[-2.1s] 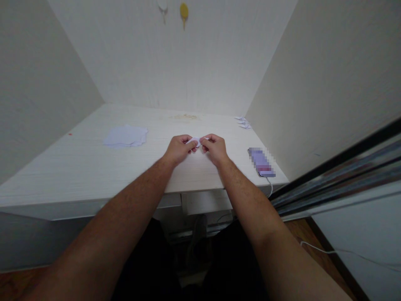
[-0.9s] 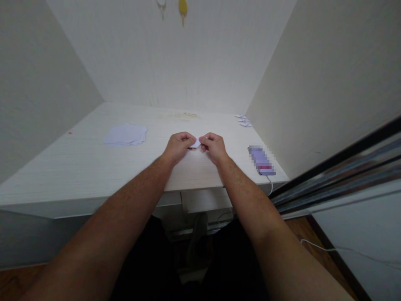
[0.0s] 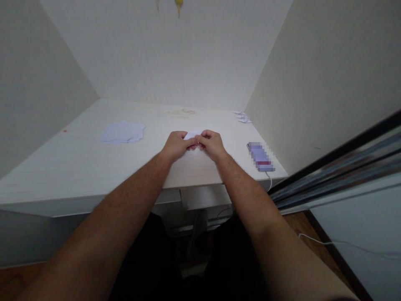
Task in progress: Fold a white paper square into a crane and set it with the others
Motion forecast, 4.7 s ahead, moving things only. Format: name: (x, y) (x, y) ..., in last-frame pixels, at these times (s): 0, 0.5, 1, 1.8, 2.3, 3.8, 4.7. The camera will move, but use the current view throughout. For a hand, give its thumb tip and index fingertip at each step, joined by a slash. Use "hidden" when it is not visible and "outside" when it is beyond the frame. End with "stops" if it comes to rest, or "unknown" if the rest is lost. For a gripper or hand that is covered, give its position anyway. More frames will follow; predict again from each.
left hand: (199, 141)/(196, 143) (198, 139)/(194, 142) (196, 138)/(193, 137) (198, 141)/(193, 140) (196, 138)/(192, 140) (192, 138)/(190, 134) (193, 140)/(191, 137)

